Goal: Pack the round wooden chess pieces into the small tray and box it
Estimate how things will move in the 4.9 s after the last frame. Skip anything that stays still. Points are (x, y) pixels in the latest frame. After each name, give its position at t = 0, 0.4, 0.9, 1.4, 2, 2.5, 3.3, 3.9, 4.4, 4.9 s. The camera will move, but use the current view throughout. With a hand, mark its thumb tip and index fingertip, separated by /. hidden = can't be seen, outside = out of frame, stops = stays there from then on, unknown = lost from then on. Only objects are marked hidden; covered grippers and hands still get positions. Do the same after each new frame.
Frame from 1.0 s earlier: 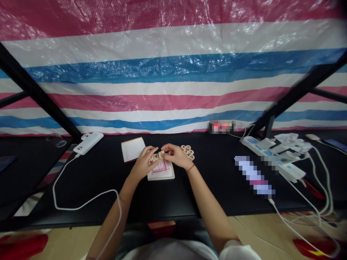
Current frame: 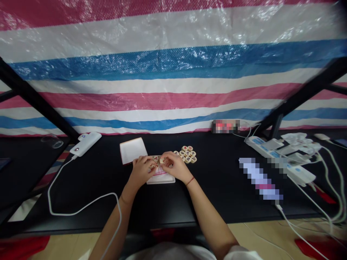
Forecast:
round wooden chess piece: (162, 160) (158, 164) (156, 165) (156, 163) (156, 163) (156, 163) (156, 163) hidden hidden hidden
round wooden chess piece: (185, 148) (185, 148) (185, 148) hidden hidden (183, 143) (176, 143) (173, 153) (175, 154) (164, 165)
left hand: (155, 167)/(155, 166) (152, 167)/(155, 161) (151, 168)/(154, 163) (151, 168)/(153, 162) (152, 164)/(152, 153) (152, 164)/(154, 154) (154, 160)/(155, 152) (162, 162)/(165, 161) (163, 168)/(163, 169) (159, 166)/(162, 157)
right hand: (163, 165)/(161, 161) (162, 167)/(158, 166) (159, 168)/(155, 166) (171, 153)/(169, 154) (182, 148)/(182, 147) (182, 148)/(182, 146) (172, 146)/(173, 143) (171, 153)/(171, 150) (174, 156)/(174, 152) (163, 168)/(163, 167)

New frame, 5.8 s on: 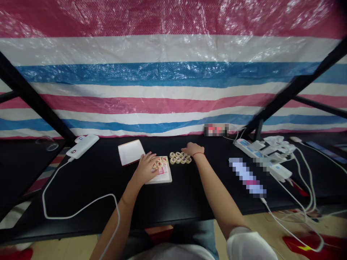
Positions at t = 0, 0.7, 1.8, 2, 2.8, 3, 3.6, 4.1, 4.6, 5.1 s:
round wooden chess piece: (179, 154) (169, 159) (166, 165) stops
round wooden chess piece: (172, 155) (172, 155) (172, 155) (172, 155) (171, 154) (171, 154) (155, 159) (160, 159) (151, 173) (148, 172)
left hand: (156, 168)/(159, 159) (168, 161)/(171, 156) (160, 166)/(161, 156) (160, 167)/(162, 158) (158, 163)/(159, 153) (158, 161)/(158, 153) (153, 165)/(154, 159) (150, 175)/(150, 175) (144, 169)/(146, 167) (143, 169)/(146, 168)
right hand: (183, 149)/(187, 150) (169, 158)/(167, 158) (167, 167)/(165, 164) (166, 167)/(164, 166) (171, 155)/(170, 154) (170, 155)/(170, 153) (154, 161)/(153, 156) (159, 160)/(159, 157) (155, 176)/(147, 174) (151, 174)/(147, 172)

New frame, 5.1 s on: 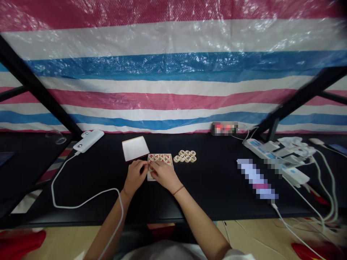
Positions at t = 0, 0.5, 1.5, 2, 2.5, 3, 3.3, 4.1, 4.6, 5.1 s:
round wooden chess piece: (182, 152) (185, 152) (166, 158) (173, 157) (165, 167) (158, 168) (157, 167) (155, 167) hidden hidden
round wooden chess piece: (187, 152) (187, 152) (187, 152) (187, 152) (187, 152) (187, 152) (187, 152) (186, 152) (182, 147) (170, 163)
left hand: (146, 165)/(149, 165) (146, 160)/(150, 159) (164, 162)/(167, 154) (159, 170)/(160, 171) (157, 171)/(159, 171) (151, 165)/(156, 164) (151, 166)/(156, 165) (156, 164)/(158, 163) (156, 163)/(158, 160) (165, 169)/(166, 165)
right hand: (154, 171)/(150, 169) (180, 151)/(179, 149) (165, 159)/(164, 150) (171, 159)/(173, 153) (167, 172)/(164, 169) (162, 172)/(158, 170) (161, 171)/(158, 171) (185, 153)/(184, 150) (180, 150)/(180, 147) (168, 163)/(169, 159)

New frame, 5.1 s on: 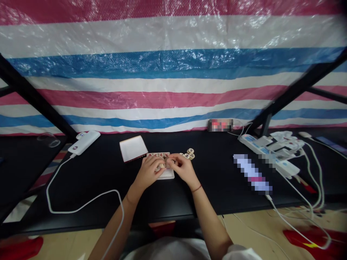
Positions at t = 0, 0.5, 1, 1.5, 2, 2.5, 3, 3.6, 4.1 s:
round wooden chess piece: (169, 162) (174, 158) (170, 162) (164, 167) (163, 166) (163, 166) hidden hidden hidden
round wooden chess piece: (191, 151) (191, 151) (191, 151) (191, 151) (191, 151) (181, 155) (171, 159) (179, 157) (176, 159)
left hand: (165, 167)/(165, 164) (165, 170)/(164, 170) (162, 168)/(163, 169) (157, 166)/(160, 164) (157, 165)/(160, 164) (156, 164)/(159, 163) (169, 163)/(172, 155) (170, 171)/(169, 169) (169, 169)/(169, 166)
right hand: (168, 162)/(168, 158) (173, 159)/(174, 158) (169, 165)/(169, 162) (165, 170)/(164, 168) (168, 163)/(168, 163) (187, 149)/(191, 150) (168, 160)/(167, 159) (178, 156)/(176, 157) (174, 161)/(175, 157)

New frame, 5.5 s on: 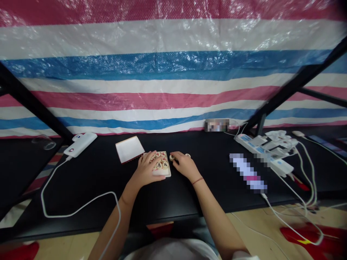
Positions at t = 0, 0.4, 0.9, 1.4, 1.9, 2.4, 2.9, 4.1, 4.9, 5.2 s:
round wooden chess piece: (172, 157) (170, 154) (158, 158) (165, 156) (157, 166) (147, 174) (147, 174) hidden hidden hidden
round wooden chess piece: (178, 157) (178, 157) (178, 157) (178, 157) (178, 157) (178, 157) (178, 157) (178, 157) (175, 156) (162, 158)
left hand: (162, 177)/(161, 157) (158, 163)/(159, 155) (152, 164)/(154, 158) (150, 175)/(153, 173) (151, 177)/(150, 175) (148, 180)/(149, 173) (148, 181)/(149, 171) (151, 175)/(154, 172) (154, 171)/(156, 164) (159, 161)/(161, 153)
right hand: (175, 160)/(169, 154) (168, 157)/(167, 152) (156, 162)/(157, 156) (164, 158)/(165, 154) (155, 169)/(156, 165) (148, 176)/(149, 176) (149, 175)/(149, 174) (175, 158)/(173, 152) (173, 158)/(171, 152) (160, 160)/(161, 155)

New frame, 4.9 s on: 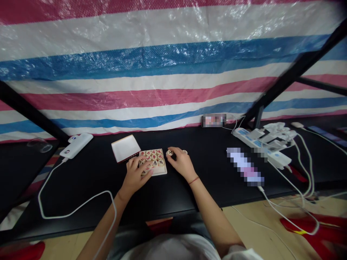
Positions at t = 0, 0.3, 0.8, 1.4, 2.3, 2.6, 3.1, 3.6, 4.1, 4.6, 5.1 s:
round wooden chess piece: (170, 153) (157, 156) (160, 156) (160, 157) (159, 159) (160, 159) (161, 158) (155, 168) (150, 174) (149, 172) hidden
round wooden chess piece: hidden hidden (141, 158) (144, 166) (145, 164) (144, 163) (148, 170) hidden hidden hidden hidden
left hand: (150, 169)/(152, 162) (154, 159)/(156, 151) (143, 160)/(142, 159) (144, 168)/(148, 164) (144, 166)/(146, 161) (144, 165)/(146, 160) (151, 173)/(151, 170) (150, 174)/(149, 174) (148, 176)/(147, 172) (153, 176)/(153, 168) (156, 177)/(154, 171)
right hand: (168, 155)/(167, 150) (154, 158)/(156, 153) (157, 158)/(160, 154) (158, 158)/(159, 155) (157, 159)/(159, 157) (157, 159)/(159, 156) (159, 158)/(159, 156) (153, 171)/(151, 166) (150, 175)/(149, 173) (173, 161)/(169, 154) (179, 157)/(174, 153)

